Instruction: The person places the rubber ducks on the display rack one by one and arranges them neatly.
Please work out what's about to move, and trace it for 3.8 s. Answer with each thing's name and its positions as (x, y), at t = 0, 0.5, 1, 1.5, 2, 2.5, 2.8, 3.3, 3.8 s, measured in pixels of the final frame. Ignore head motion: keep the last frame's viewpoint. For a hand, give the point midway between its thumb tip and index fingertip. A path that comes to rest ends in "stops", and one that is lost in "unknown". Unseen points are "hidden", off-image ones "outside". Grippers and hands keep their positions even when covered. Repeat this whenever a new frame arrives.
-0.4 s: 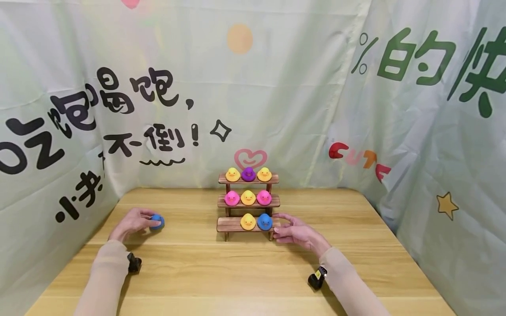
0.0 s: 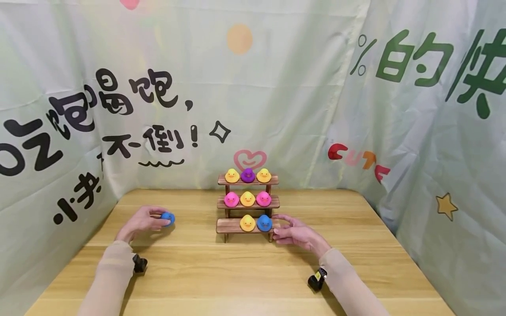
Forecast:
blue rubber duck: (168, 219) (184, 214) (192, 210) (199, 212) (206, 213) (210, 216) (215, 219) (222, 221) (228, 223)
left hand: (173, 218) (189, 215) (199, 211) (206, 216) (212, 215) (216, 217) (219, 221) (227, 223) (233, 224)

